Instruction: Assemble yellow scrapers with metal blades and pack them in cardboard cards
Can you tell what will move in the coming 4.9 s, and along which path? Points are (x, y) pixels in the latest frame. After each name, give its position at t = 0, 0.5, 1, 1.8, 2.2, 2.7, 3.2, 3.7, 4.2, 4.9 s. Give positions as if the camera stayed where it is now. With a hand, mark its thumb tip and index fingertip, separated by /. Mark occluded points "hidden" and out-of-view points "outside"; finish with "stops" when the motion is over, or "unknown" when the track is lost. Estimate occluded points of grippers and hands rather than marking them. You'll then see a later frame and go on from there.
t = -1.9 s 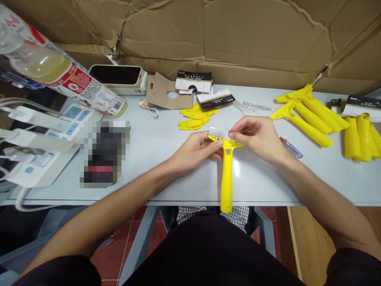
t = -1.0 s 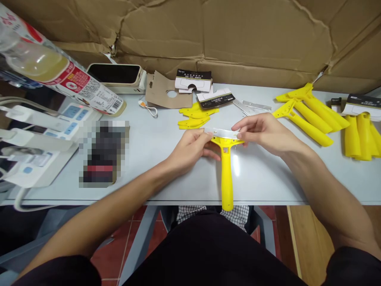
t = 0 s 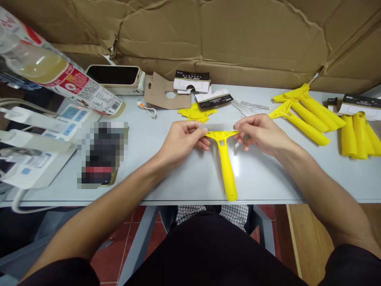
yellow scraper handle: (226, 162) (230, 161) (235, 151) (230, 157) (227, 162) (225, 163) (223, 163) stops
metal scraper blade: (221, 127) (224, 126) (231, 117) (230, 122) (228, 122) (224, 122) (221, 123) (222, 124) hidden hidden
yellow blade cover plate: (196, 119) (196, 119) (194, 123) (202, 116) (220, 128) (220, 130) (218, 130) (221, 132) (220, 129) (221, 127)
left hand: (210, 131)/(210, 135) (196, 117)/(196, 115) (196, 129)/(197, 123) (198, 116)/(188, 104) (214, 122)/(206, 126) (221, 125)/(208, 124) (219, 129)/(201, 117) (219, 127)/(208, 116) (218, 125)/(216, 125) (212, 123)/(212, 124)
right hand: (229, 130)/(234, 133) (233, 129)/(237, 131) (241, 120)/(247, 123) (234, 123)/(240, 127) (232, 129)/(235, 131) (232, 130)/(232, 131) (234, 121)/(235, 134) (229, 132)/(234, 131) (229, 125)/(236, 122) (230, 130)/(239, 125)

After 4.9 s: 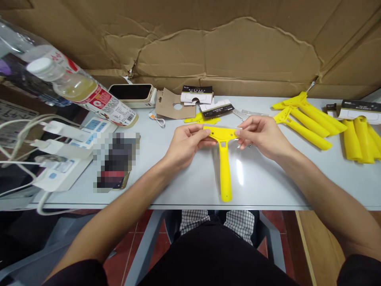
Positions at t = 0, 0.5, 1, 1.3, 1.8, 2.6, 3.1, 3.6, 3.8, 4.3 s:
yellow scraper handle: (224, 165) (225, 167) (230, 167) (229, 167) (228, 165) (231, 166) (234, 166) (242, 176) stops
metal scraper blade: hidden (222, 128) (224, 130) (223, 130) (223, 130) (225, 131) (226, 132) (229, 135) (229, 136) (232, 140)
yellow blade cover plate: (222, 133) (222, 136) (224, 137) (223, 137) (222, 136) (225, 138) (226, 139) (234, 145) stops
small metal screw: hidden hidden hidden hidden hidden (252, 132) (251, 126) (224, 145) stops
left hand: (215, 130)/(215, 131) (214, 133)/(213, 135) (217, 136)/(213, 139) (214, 136)/(211, 141) (212, 137)/(210, 139) (214, 138)/(210, 140) (217, 139)/(214, 141) (226, 145)/(224, 148) stops
right hand: (231, 136)/(240, 131) (231, 134)/(238, 132) (231, 134)/(239, 132) (236, 123)/(240, 129) (264, 136)/(258, 137) (255, 134)/(252, 135) (256, 129)/(252, 130) (227, 145)/(223, 147) (225, 145)/(222, 146) (226, 145)/(225, 139)

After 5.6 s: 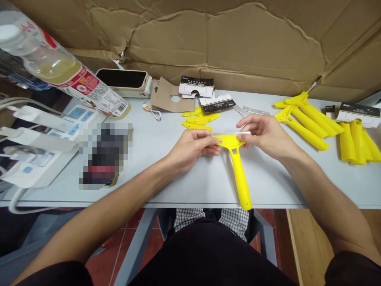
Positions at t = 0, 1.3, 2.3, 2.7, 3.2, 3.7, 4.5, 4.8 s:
yellow scraper handle: (239, 170) (210, 159) (203, 162) (204, 165) (202, 171) (204, 168) stops
metal scraper blade: (231, 133) (229, 127) (229, 121) (234, 127) hidden hidden (229, 133) (231, 136)
yellow blade cover plate: (230, 141) (229, 134) (226, 127) (230, 134) (237, 154) (227, 140) stops
small metal screw: (220, 141) hidden hidden hidden hidden (222, 135) stops
left hand: (224, 140)/(220, 143) (222, 153)/(226, 135) (224, 150)/(219, 146) (226, 153)/(223, 149) (238, 149)/(229, 152) (228, 143)/(224, 142) (226, 142)/(224, 137) (227, 145)/(226, 139)
right hand: (233, 140)/(238, 129) (227, 132)/(238, 132) (233, 133)/(227, 131) (234, 142)/(231, 137) (235, 138)/(228, 145) (225, 142)/(226, 139) (229, 135)/(223, 140) (228, 136)/(227, 139)

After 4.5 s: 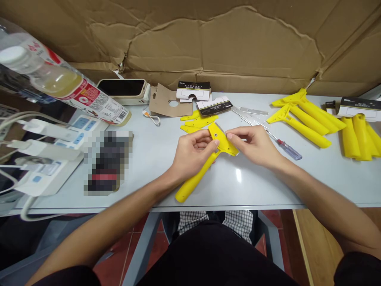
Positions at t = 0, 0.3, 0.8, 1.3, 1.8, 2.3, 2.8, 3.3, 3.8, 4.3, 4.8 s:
metal scraper blade: (226, 135) (228, 138) (228, 138) (228, 138) (221, 131) (219, 130) (217, 129) (215, 127) (210, 130) (238, 149) (238, 154)
yellow blade cover plate: (223, 140) (224, 141) (224, 141) (224, 141) (219, 138) (221, 135) (222, 130) (222, 129) (220, 133) (227, 125) (222, 129)
small metal screw: (216, 134) (218, 135) (218, 136) (217, 136) (213, 134) (215, 130) (217, 125) (217, 123) (215, 131) (224, 119) (218, 123)
left hand: (224, 144)/(222, 139) (225, 147)/(224, 141) (225, 146)/(222, 142) (225, 146)/(222, 141) (219, 141)/(218, 137) (217, 138)/(219, 136) (216, 136)/(219, 134) (216, 136)/(218, 134) (218, 135)/(216, 135) (215, 133)/(216, 134) (227, 141)/(220, 138)
right hand: (226, 137)/(221, 142) (225, 138)/(225, 141) (225, 140)/(223, 142) (223, 139)/(223, 141) (219, 146)/(222, 150) (221, 142)/(219, 148) (221, 137)/(221, 142) (223, 137)/(226, 131) (225, 138)/(227, 139) (228, 129)/(233, 132) (221, 138)/(229, 135)

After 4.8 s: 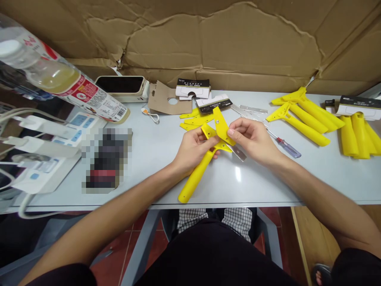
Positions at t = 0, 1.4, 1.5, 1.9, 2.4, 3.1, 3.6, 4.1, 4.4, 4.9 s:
yellow scraper handle: (203, 165) (200, 161) (200, 161) (207, 166) (208, 166) (213, 167) (215, 163) (239, 142) (239, 144) (238, 146)
metal scraper blade: (238, 152) (221, 134) (222, 133) (221, 131) (218, 131) (219, 132) (217, 127) (239, 106) (239, 108) (238, 112)
left hand: (226, 139)/(220, 136) (214, 129)/(210, 131) (216, 129)/(213, 131) (229, 139)/(222, 137) (229, 142)/(222, 137) (210, 128)/(214, 132) (209, 124)/(210, 130) (210, 127)/(212, 124) (220, 138)/(222, 134) (208, 139)/(216, 142)
right hand: (220, 135)/(229, 133) (225, 142)/(228, 139) (227, 139)/(229, 136) (226, 137)/(228, 134) (226, 139)/(227, 138) (232, 137)/(227, 133) (227, 134)/(230, 133) (250, 113)/(257, 115) (249, 113)/(256, 115) (248, 116)/(253, 117)

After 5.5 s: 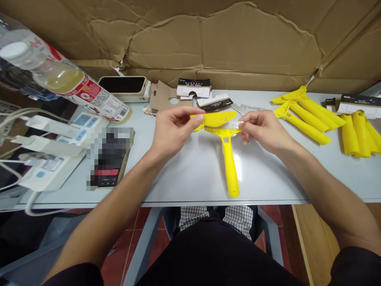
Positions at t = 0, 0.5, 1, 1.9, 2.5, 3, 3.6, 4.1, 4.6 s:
yellow scraper handle: (229, 160) (228, 164) (223, 167) (226, 164) (225, 163) (244, 141) (243, 146) (242, 152) (241, 151)
metal scraper blade: (232, 126) hidden hidden hidden (228, 127) (247, 108) (244, 113) (243, 119) (241, 118)
yellow blade cover plate: (214, 119) (224, 129) (224, 132) (224, 132) (226, 133) (246, 115) (244, 119) (242, 125) (240, 124)
small metal screw: (225, 119) (232, 129) (230, 133) hidden hidden hidden hidden hidden hidden
left hand: (208, 114)/(205, 115) (222, 128)/(214, 128) (219, 133)/(209, 123) (217, 128)/(214, 130) (219, 127)/(215, 130) unknown
right hand: (236, 128)/(238, 128) (233, 132)/(236, 132) (234, 132)/(232, 133) (232, 134)/(237, 133) (232, 137)/(235, 136) (254, 116)/(259, 117) (248, 122)/(256, 119) (244, 124)/(252, 122) (244, 125)/(251, 123)

